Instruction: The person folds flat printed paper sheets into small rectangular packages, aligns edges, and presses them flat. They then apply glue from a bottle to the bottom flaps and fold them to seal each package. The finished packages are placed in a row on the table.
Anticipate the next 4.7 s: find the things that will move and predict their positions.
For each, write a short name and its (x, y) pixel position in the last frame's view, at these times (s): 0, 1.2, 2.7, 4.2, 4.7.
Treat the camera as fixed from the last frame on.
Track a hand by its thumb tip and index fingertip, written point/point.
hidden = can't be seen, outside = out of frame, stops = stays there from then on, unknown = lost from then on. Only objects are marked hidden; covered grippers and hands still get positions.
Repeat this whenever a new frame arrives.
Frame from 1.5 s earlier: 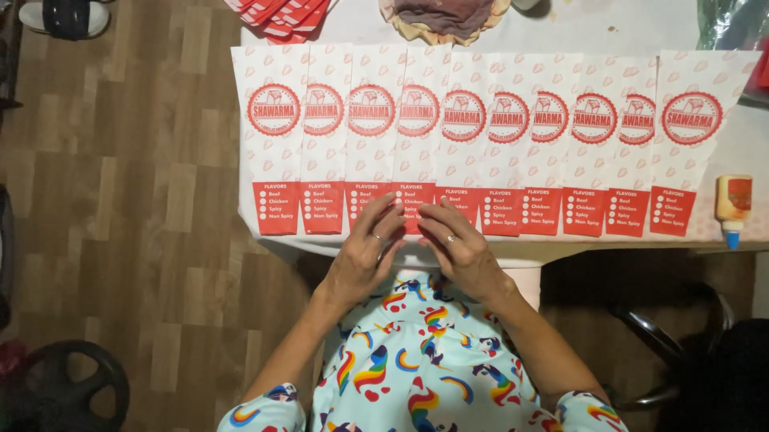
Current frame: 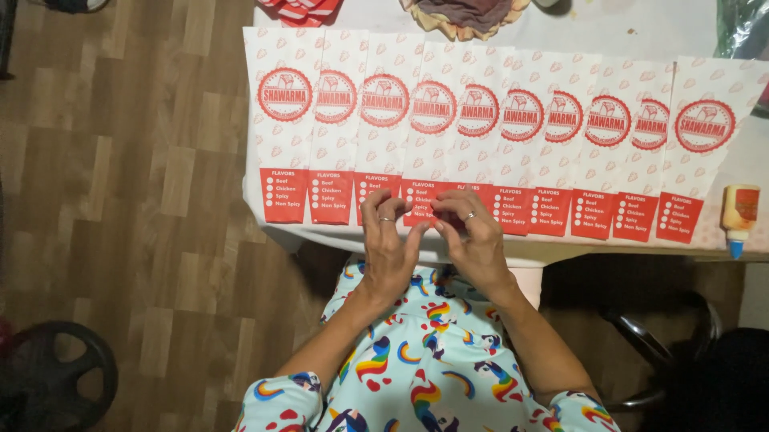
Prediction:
left hand: (425, 221)/(407, 205) (359, 228)/(359, 225) (355, 226)/(353, 217) (309, 220)/(307, 221) (311, 217)/(303, 212)
right hand: (434, 221)/(434, 206) (384, 231)/(386, 229) (380, 221)/(375, 213) (335, 224)/(342, 227) (327, 221)/(338, 211)

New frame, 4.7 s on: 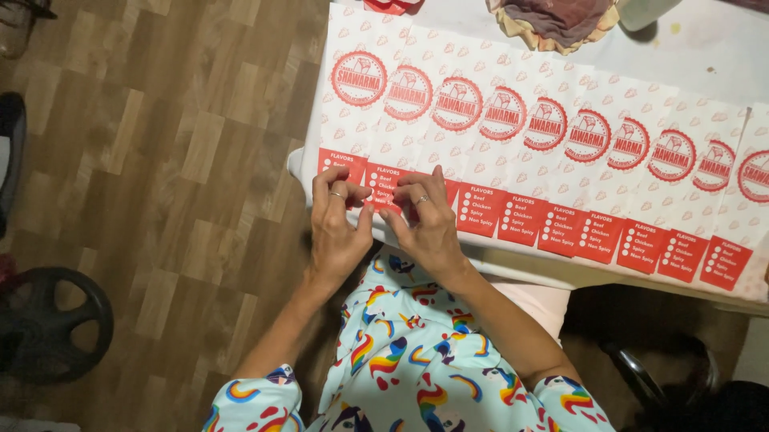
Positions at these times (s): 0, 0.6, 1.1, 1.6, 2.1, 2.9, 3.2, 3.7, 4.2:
left hand: (368, 200)/(362, 194) (368, 197)/(358, 189) (326, 206)/(312, 187) (321, 203)/(316, 196) (318, 203)/(318, 198) (326, 191)/(308, 196) (318, 189)/(302, 188) (326, 191)/(292, 184) (308, 188)/(290, 186)
right hand: (382, 207)/(395, 199) (392, 210)/(396, 197) (341, 211)/(340, 196) (337, 211)/(339, 206) (339, 207)/(343, 204) (341, 198)/(350, 197) (330, 198)/(342, 183) (347, 200)/(348, 185) (343, 199)/(347, 183)

